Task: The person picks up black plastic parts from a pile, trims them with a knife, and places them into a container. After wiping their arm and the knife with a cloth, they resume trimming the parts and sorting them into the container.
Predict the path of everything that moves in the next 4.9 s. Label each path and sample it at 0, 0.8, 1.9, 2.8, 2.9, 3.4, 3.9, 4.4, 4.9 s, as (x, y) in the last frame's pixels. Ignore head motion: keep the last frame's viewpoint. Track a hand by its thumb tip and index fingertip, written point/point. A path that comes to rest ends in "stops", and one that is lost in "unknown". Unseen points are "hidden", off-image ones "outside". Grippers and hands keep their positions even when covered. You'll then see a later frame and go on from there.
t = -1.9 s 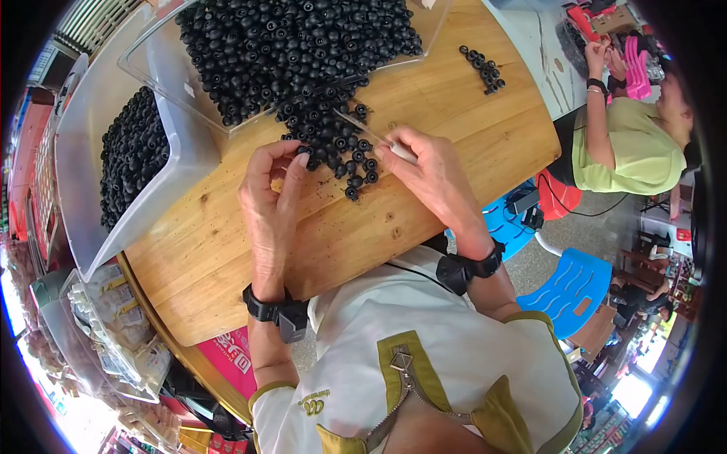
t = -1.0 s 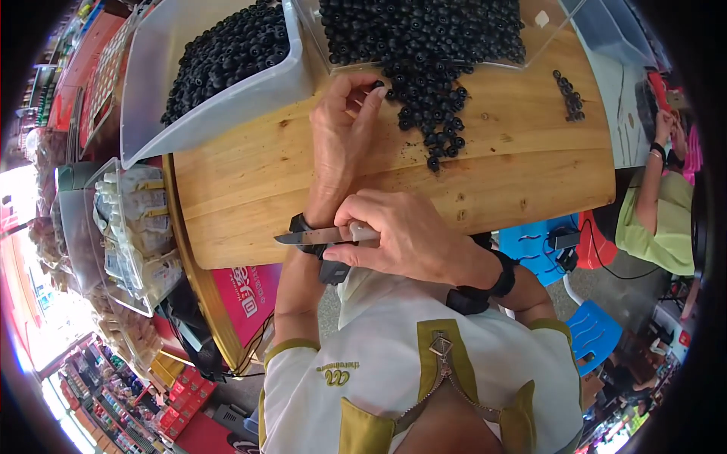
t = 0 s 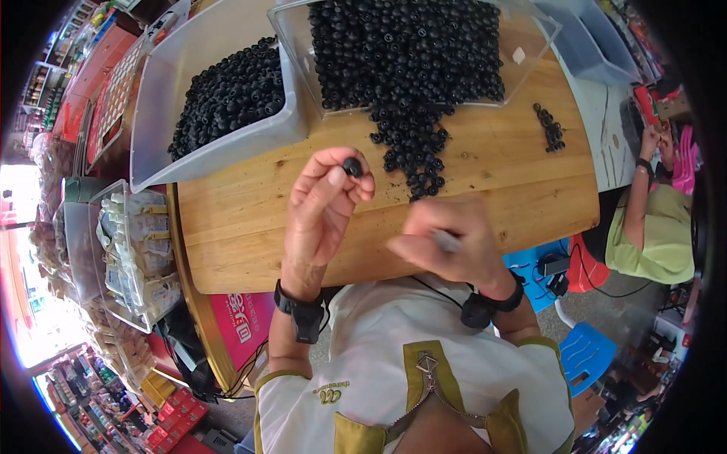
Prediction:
small knife: (443, 239) (590, 395) (561, 272) (362, 222) (362, 223) (364, 225) (403, 173) (425, 161) (435, 162)
black plastic part: (352, 167) (382, 240) (369, 210) (356, 204) (357, 205) (356, 211) (343, 251) (152, 138) hidden
left hand: (329, 170)/(347, 152) (371, 251)/(377, 230) (354, 214)/(372, 192) (343, 221)/(348, 193) (341, 223)/(349, 196) (343, 225)/(348, 201) (329, 250)/(338, 235) (155, 144)/(141, 138) (374, 173)/(377, 161)
right hand: (397, 249)/(412, 245) (593, 430)/(592, 425) (544, 236)/(514, 243) (379, 238)/(384, 213) (379, 241)/(384, 216) (379, 242)/(389, 221) (415, 189)/(419, 181) (434, 175)/(436, 171) (444, 175)/(443, 170)

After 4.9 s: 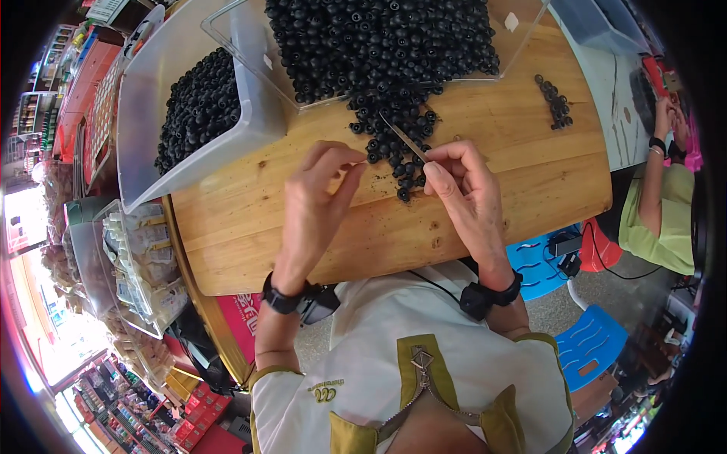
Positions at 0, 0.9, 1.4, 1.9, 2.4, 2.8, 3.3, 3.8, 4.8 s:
small knife: (419, 153) (357, 191) (338, 221) (335, 223) (340, 217) (393, 165) (412, 152) (415, 161) (345, 216)
black plastic part: (374, 158) (352, 197) (333, 204) (328, 204) (331, 206) (299, 220) hidden hidden hidden
black plastic part: (373, 145) (373, 145) (373, 145) (373, 145) (373, 145) (373, 145) (373, 145) (369, 144) (336, 190)
left hand: (355, 169)/(356, 157) (350, 209)/(342, 186) (323, 219)/(326, 189) (317, 223)/(315, 197) (325, 224)/(319, 205) (297, 232)/(283, 222) (177, 158)/(160, 154) (370, 157)/(364, 140) (332, 205)/(323, 181)
right hand: (429, 168)/(429, 161) (376, 205)/(368, 190) (355, 233)/(346, 200) (351, 241)/(341, 207) (355, 232)/(359, 213) (403, 180)/(408, 173) (419, 166)/(421, 158) (423, 175)/(424, 165) (361, 231)/(352, 193)

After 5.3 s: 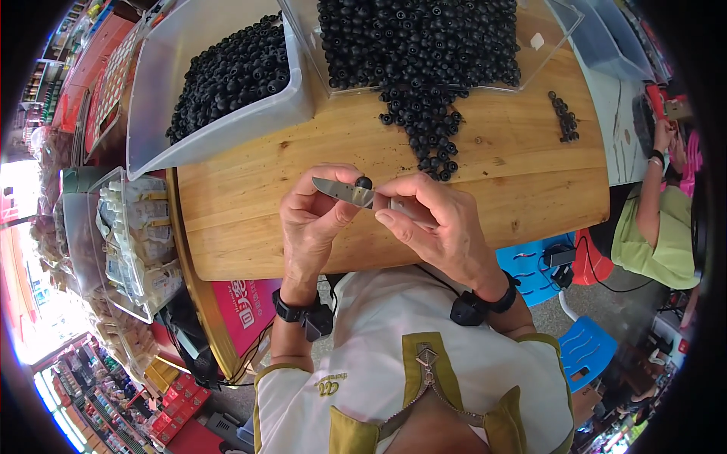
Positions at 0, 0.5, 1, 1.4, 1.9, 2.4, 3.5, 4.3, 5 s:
small knife: (370, 199) (395, 166) (416, 158) (440, 149) (435, 152) (376, 208) (370, 189) (451, 142) (452, 160)
black plastic part: (363, 183) (352, 202) (166, 107) hidden hidden hidden hidden hidden hidden
black plastic part: (386, 119) (386, 119) (386, 119) (386, 119) (384, 122) (368, 179) (345, 213) hidden hidden
left hand: (358, 205)/(350, 176) (347, 212)/(342, 189) (170, 120)/(147, 107) (356, 137)/(356, 119) (379, 132)/(377, 117) (367, 193)/(357, 167) (347, 234)/(336, 200) (335, 173)/(338, 153) (416, 194)/(406, 174)
right hand: (385, 214)/(388, 193) (402, 193)/(404, 179) (427, 174)/(427, 166) (447, 164)/(446, 154) (447, 171)/(447, 159) (389, 226)/(386, 167) (392, 211)/(392, 190) (462, 165)/(460, 155) (462, 180)/(461, 169)

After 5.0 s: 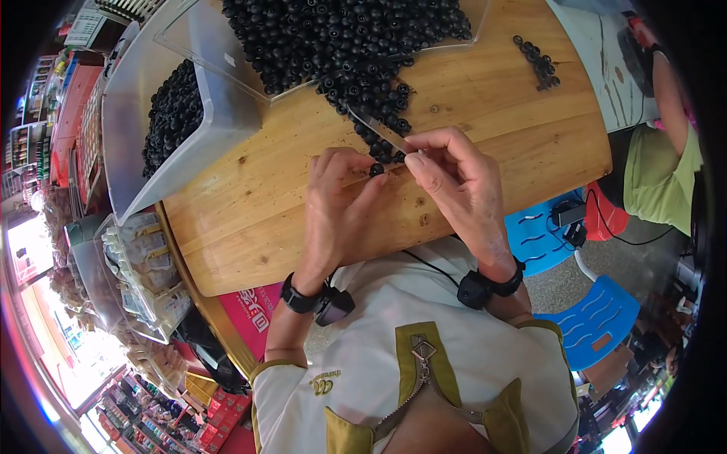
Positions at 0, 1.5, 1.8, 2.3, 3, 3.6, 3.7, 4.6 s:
small knife: (396, 141) (315, 218) (365, 147) (362, 156) (412, 133) (403, 138) (401, 142) (323, 211)
black plastic part: (376, 169) (296, 205) (270, 224) (171, 184) hidden hidden hidden hidden
black plastic part: hidden hidden hidden hidden (384, 157) (361, 155) (353, 155) (292, 192)
left hand: (379, 181)/(364, 162) (307, 228)/(297, 197) (294, 236)/(274, 217) (193, 185)/(171, 180) (356, 169)/(357, 156) (360, 166)/(363, 146) (354, 170)/(352, 148) (287, 214)/(291, 181)
right hand: (411, 161)/(411, 148) (338, 230)/(333, 206) (378, 164)/(379, 150) (381, 171)/(381, 160) (423, 150)/(421, 137) (414, 156)/(414, 144) (412, 157)/(410, 146) (341, 229)/(343, 198)

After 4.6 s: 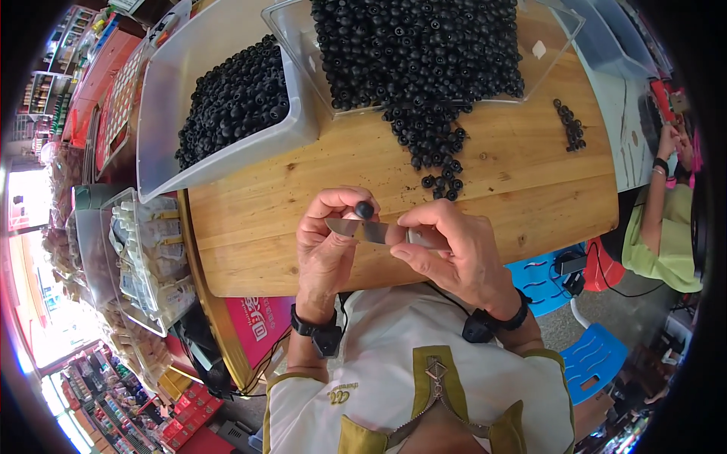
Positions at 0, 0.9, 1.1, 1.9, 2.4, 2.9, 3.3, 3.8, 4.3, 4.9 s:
small knife: (384, 233) (377, 237) (382, 238) (425, 198) (466, 175) (459, 185) (440, 203) (417, 208) (422, 217) (403, 218)
black plastic part: (428, 182) (428, 182) (428, 182) (428, 182) (428, 182) (421, 182) (406, 193) hidden hidden (392, 204)
left hand: (352, 229)/(357, 198) (355, 244)/(360, 205) (356, 243)/(361, 211) (187, 150)/(165, 140) (402, 212)/(405, 199) (417, 194)/(416, 175) (401, 210)/(394, 176) (390, 214)/(384, 194) (396, 222)/(387, 207) (381, 217)/(377, 195)
right hand: (397, 251)/(406, 223) (392, 251)/(394, 224) (399, 244)/(399, 223) (437, 211)/(437, 202) (475, 191)/(475, 183) (464, 198)/(463, 190) (442, 229)/(444, 201) (421, 220)/(419, 194) (423, 232)/(424, 202) (417, 233)/(425, 214)

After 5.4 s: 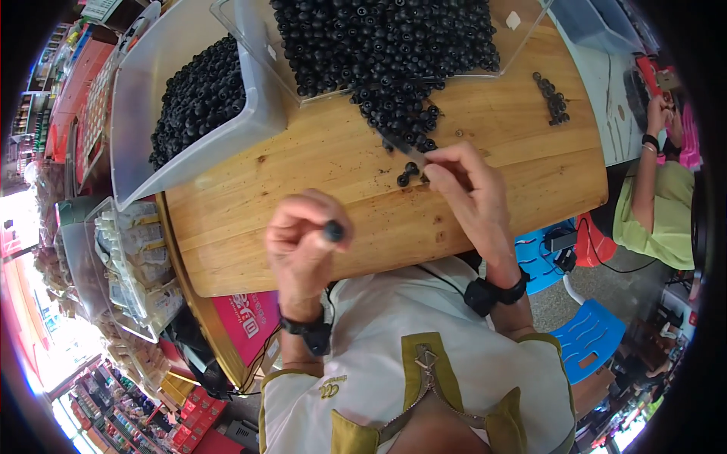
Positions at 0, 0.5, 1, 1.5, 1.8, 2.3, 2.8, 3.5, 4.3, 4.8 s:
small knife: (416, 157) (441, 140) (444, 152) (398, 189) (357, 216) (356, 204) (353, 219) (359, 201) (448, 148) (430, 148)
black plastic part: (403, 180) (403, 180) (401, 180) (363, 184) (347, 184) (341, 187) (340, 201) (337, 211) hidden hidden
left hand: (327, 236)/(324, 213) (179, 154)/(161, 140) (405, 194)/(393, 176) (364, 196)/(353, 171) (341, 198)/(334, 173) (329, 208)/(326, 178) (335, 221)/(328, 190) (333, 219)/(326, 195) (394, 193)/(398, 176) (406, 185)/(407, 169)
right hand: (426, 170)/(428, 162) (452, 157)/(449, 151) (459, 168)/(454, 160) (419, 199)/(414, 171) (373, 232)/(362, 174) (373, 217)/(373, 194) (369, 231)/(363, 205) (378, 221)/(372, 200) (462, 162)/(452, 153) (447, 159)/(441, 148)

